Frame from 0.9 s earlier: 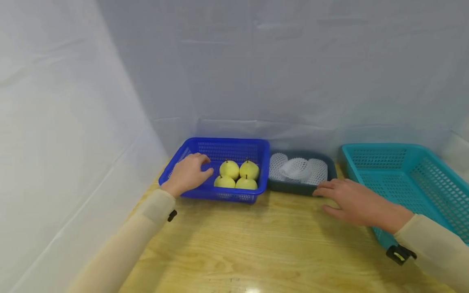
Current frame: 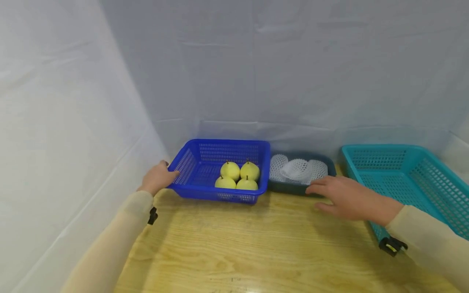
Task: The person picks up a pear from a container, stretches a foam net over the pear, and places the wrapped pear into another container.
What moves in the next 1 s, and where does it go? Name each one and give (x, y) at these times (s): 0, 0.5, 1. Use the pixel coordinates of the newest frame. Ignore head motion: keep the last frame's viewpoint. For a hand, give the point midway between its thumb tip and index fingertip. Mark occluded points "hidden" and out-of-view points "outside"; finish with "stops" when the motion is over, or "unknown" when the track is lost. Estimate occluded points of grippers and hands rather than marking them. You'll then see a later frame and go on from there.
right hand: (303, 198) (282, 186) (252, 170)

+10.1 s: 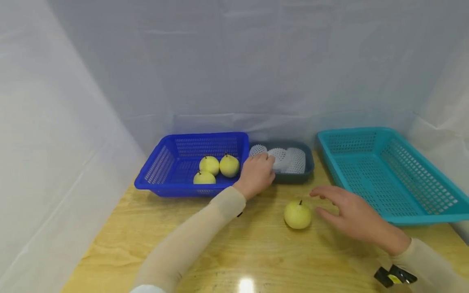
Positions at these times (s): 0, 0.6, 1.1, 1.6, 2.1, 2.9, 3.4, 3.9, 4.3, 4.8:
white foam net sleeve: (278, 158) (278, 158) (278, 158) (285, 160) (295, 158) (312, 192) (303, 210) (303, 198) (304, 190) (305, 193)
left hand: (264, 167) (263, 166) (262, 164) (263, 157) (266, 165) (279, 183) (283, 186) (284, 186) (279, 177) (280, 179)
right hand: (304, 199) (298, 186) (302, 187) (300, 182) (311, 155) (296, 175) (293, 188) (298, 187) (299, 178) (303, 178)

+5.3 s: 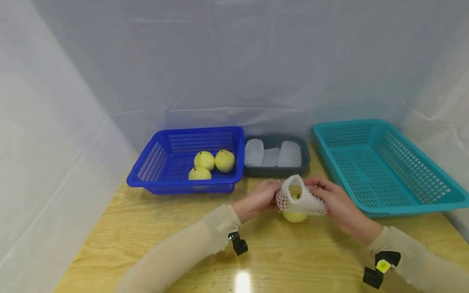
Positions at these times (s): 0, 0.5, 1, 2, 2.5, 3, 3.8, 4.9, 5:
yellow pear: (295, 210) (295, 210) (295, 210) (296, 207) (297, 204) (294, 197) (291, 191) stops
white foam net sleeve: (300, 198) (298, 204) (297, 207) (295, 206) (296, 202) (293, 197) (290, 191) stops
left hand: (278, 188) (276, 195) (271, 196) (285, 204) (284, 202) (287, 198) (280, 191) stops
right hand: (298, 184) (299, 193) (299, 199) (292, 206) (291, 202) (287, 198) (286, 190) stops

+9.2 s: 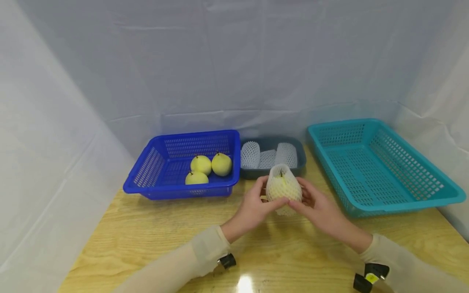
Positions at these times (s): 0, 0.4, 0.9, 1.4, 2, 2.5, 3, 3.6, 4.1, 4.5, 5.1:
yellow pear: (284, 190) (283, 192) (285, 194) (285, 191) (284, 197) (287, 198) (290, 191) (285, 197) (288, 200) (290, 201) (323, 184)
white foam net sleeve: (284, 189) (283, 192) (285, 194) (285, 191) (284, 197) (287, 198) (290, 191) (285, 196) (288, 200) (290, 202) (323, 184)
left hand: (274, 185) (271, 185) (274, 187) (275, 186) (273, 191) (276, 192) (274, 186) (277, 191) (280, 197) (281, 198) (296, 195)
right hand: (282, 187) (287, 186) (285, 187) (286, 184) (286, 189) (284, 191) (286, 187) (283, 193) (281, 195) (281, 199) (310, 181)

